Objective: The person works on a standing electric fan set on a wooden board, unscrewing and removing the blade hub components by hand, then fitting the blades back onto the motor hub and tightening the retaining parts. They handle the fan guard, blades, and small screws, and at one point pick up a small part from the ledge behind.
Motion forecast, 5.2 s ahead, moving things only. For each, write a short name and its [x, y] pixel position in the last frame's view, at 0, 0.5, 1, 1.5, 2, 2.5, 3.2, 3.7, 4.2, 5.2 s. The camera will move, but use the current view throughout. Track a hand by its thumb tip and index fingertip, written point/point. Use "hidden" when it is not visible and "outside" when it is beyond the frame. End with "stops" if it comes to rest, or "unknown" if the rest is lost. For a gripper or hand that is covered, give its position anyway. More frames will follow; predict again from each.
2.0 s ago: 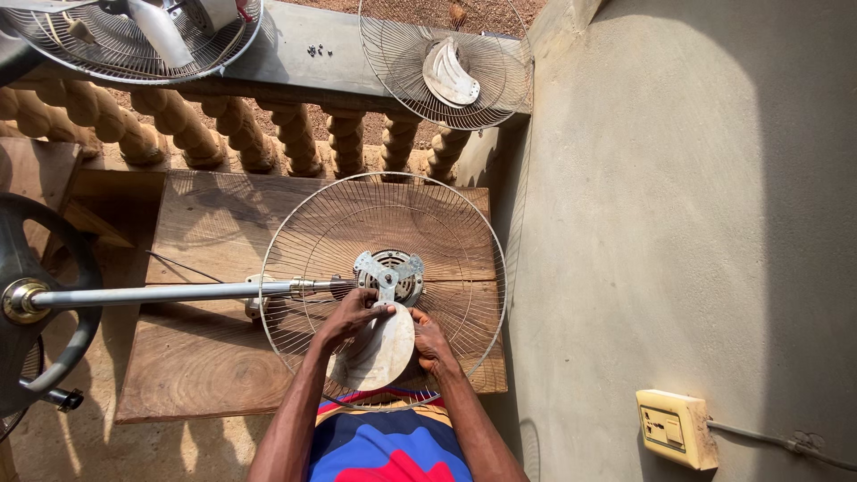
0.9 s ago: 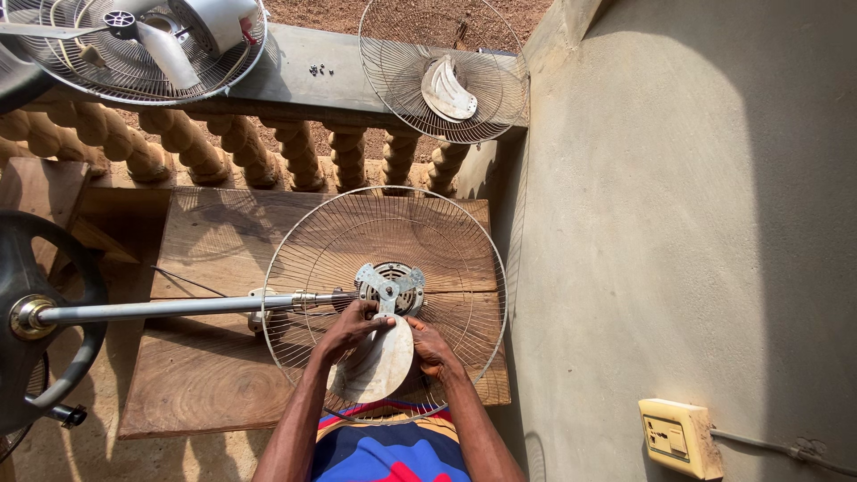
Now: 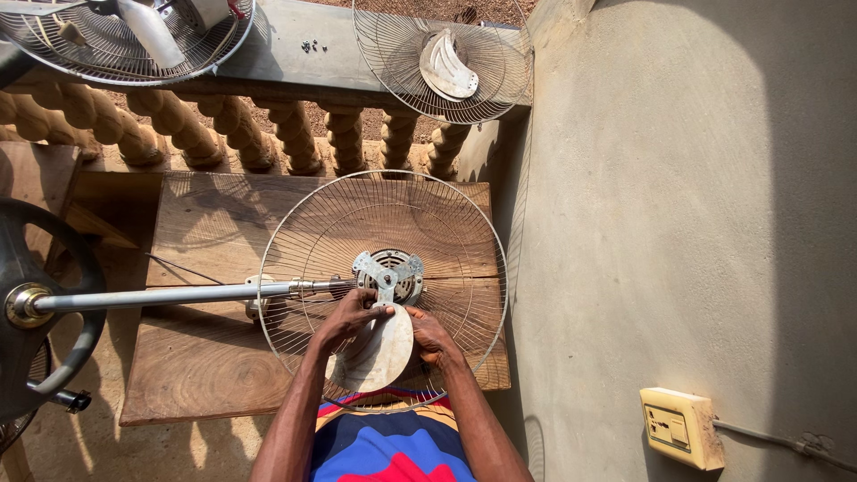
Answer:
white curved fan blade: [379, 348] [379, 348] [380, 350] [382, 348] [383, 348] [384, 347] [410, 343] [433, 331] [459, 284] [445, 283]
three-armed metal blade hub: [387, 277] [387, 277] [386, 278] [387, 277] [386, 277] [387, 277] [389, 273] [391, 272] [388, 271] [381, 259]
left hand: [393, 313]/[386, 312] [392, 312]/[389, 312] [392, 313]/[388, 312] [393, 311]/[389, 309] [394, 311]/[389, 309] [395, 310]/[388, 308] [406, 299]/[403, 303] [393, 297]/[398, 303] [396, 305]/[402, 282] [414, 279]/[405, 255]
right hand: [397, 311]/[388, 312] [393, 312]/[387, 313] [396, 310]/[387, 314] [405, 301]/[390, 312] [401, 308]/[391, 310] [414, 296]/[394, 309] [407, 310]/[413, 303] [422, 290]/[424, 285] [430, 285]/[433, 282] [415, 290]/[412, 291]

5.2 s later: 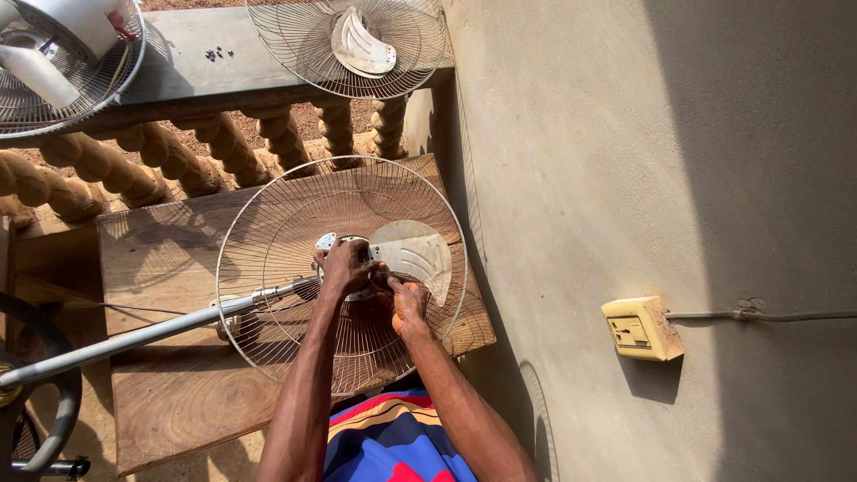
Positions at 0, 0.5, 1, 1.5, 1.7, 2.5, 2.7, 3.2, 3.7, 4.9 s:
left hand: [385, 264]/[371, 244] [381, 260]/[373, 251] [388, 272]/[376, 266] [389, 264]/[377, 255] stops

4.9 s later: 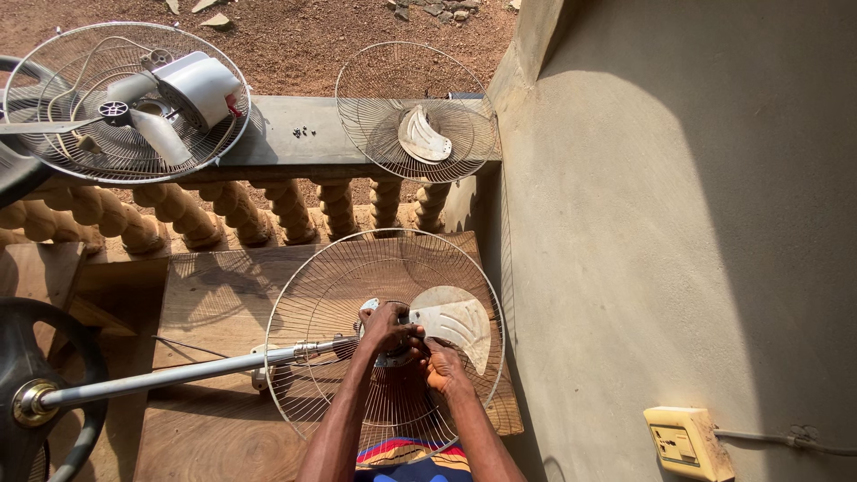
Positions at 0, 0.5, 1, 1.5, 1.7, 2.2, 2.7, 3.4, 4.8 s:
left hand: [423, 330]/[414, 322] [423, 330]/[411, 320] [424, 329]/[411, 319] [428, 329]/[414, 317] [426, 330]/[413, 321] [426, 328]/[409, 311] [425, 327]/[410, 303] stops

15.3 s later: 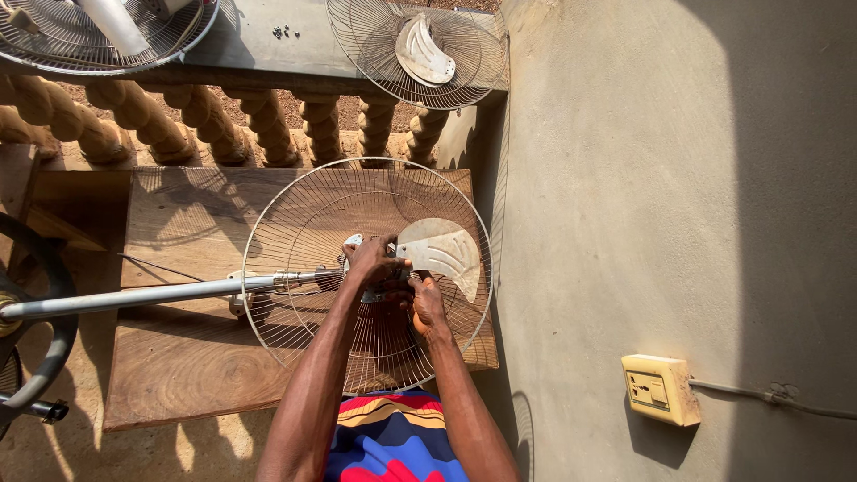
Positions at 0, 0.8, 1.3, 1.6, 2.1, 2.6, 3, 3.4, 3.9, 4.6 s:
white curved fan blade: [443, 254] [433, 237] [432, 237] [434, 234] [440, 232] [436, 220] [438, 218] [442, 215] [446, 211] [439, 206]
black-handled screwdriver: hidden hidden hidden [529, 274] [419, 252] [415, 236] [412, 232] [398, 222] [395, 219] hidden
left hand: [416, 265]/[399, 234] [397, 238]/[393, 241] [385, 239]/[385, 241] [385, 242]/[386, 249] [393, 243]/[390, 249] [392, 233]/[389, 238] [394, 233]/[392, 237] [392, 230]/[390, 240] [388, 229]/[385, 242] [384, 229]/[383, 239]
right hand: [407, 274]/[409, 276] [516, 292]/[514, 290] [427, 318]/[424, 317] [521, 278]/[535, 277] [406, 248]/[415, 241] [405, 235]/[411, 227] [400, 231]/[410, 225] [390, 218]/[399, 209] [385, 213]/[395, 206] [387, 210]/[389, 206]

